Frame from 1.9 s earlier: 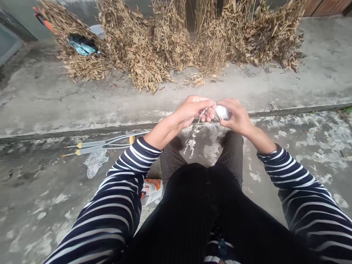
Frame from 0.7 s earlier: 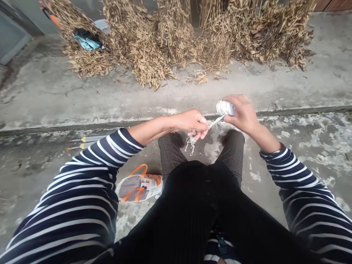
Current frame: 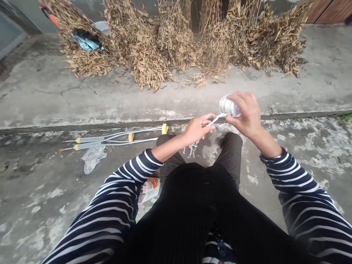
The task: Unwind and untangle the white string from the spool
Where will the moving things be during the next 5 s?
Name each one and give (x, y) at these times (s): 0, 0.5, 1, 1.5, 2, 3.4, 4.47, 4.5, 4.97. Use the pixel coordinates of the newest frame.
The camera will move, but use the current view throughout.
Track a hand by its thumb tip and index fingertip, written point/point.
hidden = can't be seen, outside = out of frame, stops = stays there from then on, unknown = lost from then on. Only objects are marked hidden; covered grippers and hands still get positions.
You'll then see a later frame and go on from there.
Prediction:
spool of white string: (229, 106) (227, 107) (229, 105) (224, 106) (222, 118) (213, 136) stops
tangled white string: (194, 145) (196, 145) (203, 144) (202, 144) (196, 143) (190, 145) (189, 145) (189, 145) (187, 142)
left hand: (215, 127)/(216, 120) (214, 127)/(210, 135) (219, 129)/(223, 128) (219, 121)/(218, 129) (218, 113)/(217, 121) (208, 126)/(210, 126) (208, 130)/(209, 130) (208, 130)/(208, 131) (203, 130)/(198, 131)
right hand: (225, 114)/(225, 98) (225, 114)/(223, 98) (224, 112)/(224, 96) (221, 114)/(220, 100) (215, 125)/(214, 113) (215, 139)/(211, 128) (215, 140)/(213, 129) (215, 141)/(214, 128) (214, 142)/(212, 130)

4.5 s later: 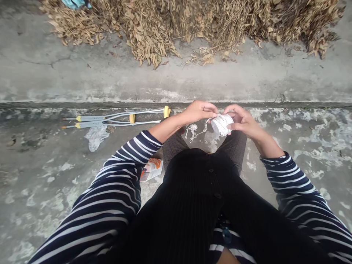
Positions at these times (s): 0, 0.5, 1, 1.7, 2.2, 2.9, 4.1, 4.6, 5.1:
spool of white string: (222, 125) (222, 125) (219, 127) (230, 120) (229, 118) (227, 116) (277, 37) (270, 23) (264, 13)
tangled white string: (195, 131) (193, 128) (192, 128) (193, 130) (199, 131) (199, 126) (207, 126) (211, 109) (198, 111)
left hand: (217, 116)/(217, 117) (212, 115)/(206, 116) (211, 114)/(211, 113) (223, 109)/(218, 113) (229, 120)/(224, 126) (227, 95)/(221, 100) (224, 111)/(219, 117) (236, 90)/(232, 97) (214, 45)/(211, 56)
right hand: (224, 128)/(224, 114) (224, 129)/(222, 117) (221, 131)/(217, 122) (239, 117)/(234, 108) unknown

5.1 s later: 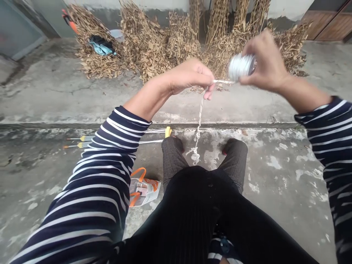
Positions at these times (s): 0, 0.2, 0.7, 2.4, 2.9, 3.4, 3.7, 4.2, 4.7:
spool of white string: (241, 67) (222, 99) (224, 90) hidden (215, 115) (217, 116) (215, 112) (214, 116) (216, 115)
right hand: (239, 83)/(243, 56) (217, 110)/(221, 92) (226, 99)/(228, 81) unknown

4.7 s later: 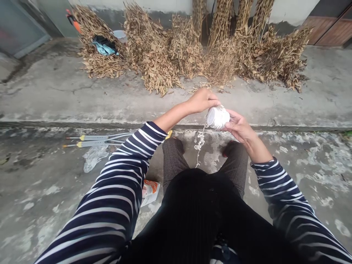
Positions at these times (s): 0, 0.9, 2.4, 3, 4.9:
spool of white string: (218, 117) (228, 109) (327, 9) (293, 13) hidden
tangled white string: (201, 139) (205, 142) (211, 129) (222, 140) (199, 109)
left hand: (219, 104)/(214, 107) (224, 114)/(220, 116) (214, 131)/(211, 131) (235, 125)/(234, 131) (208, 89)/(208, 93)
right hand: (223, 125)/(220, 111) (230, 118)/(230, 99) (311, 36)/(313, 5) (294, 26)/(302, 11) unknown

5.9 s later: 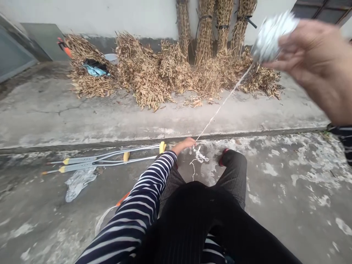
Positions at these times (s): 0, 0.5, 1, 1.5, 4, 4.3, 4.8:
spool of white string: (274, 38) (217, 90) (261, 67) (250, 54) (242, 75) (225, 93) (226, 95)
tangled white string: (199, 152) (192, 157) (197, 157) (219, 141) (197, 143) (211, 154) (211, 152)
left hand: (198, 144)/(197, 145) (217, 108)/(218, 108) (197, 144)/(195, 147) (220, 142)/(221, 145) (210, 122)/(212, 122) (223, 106)/(223, 101) (226, 110)/(224, 113)
right hand: (273, 42)/(277, 32) (218, 96)/(218, 84) (263, 74)/(270, 67) (259, 56)/(260, 43) (241, 82)/(243, 69) (227, 97)/(228, 87) (228, 98)/(229, 87)

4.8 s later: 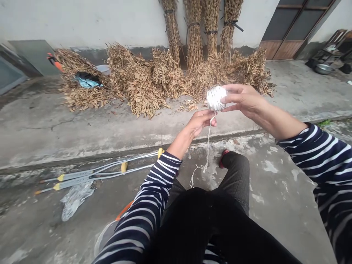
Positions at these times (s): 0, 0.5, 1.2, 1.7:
spool of white string: (217, 98) (216, 104) (206, 126) (206, 134)
tangled white string: (207, 155) (195, 159) (199, 162) (185, 161)
left hand: (219, 113)/(217, 116) (218, 131)/(218, 131) (201, 117)/(199, 121) (206, 124)/(202, 127)
right hand: (219, 102)/(219, 91) (215, 111)/(219, 98) (210, 133)/(203, 118) (212, 138)/(203, 126)

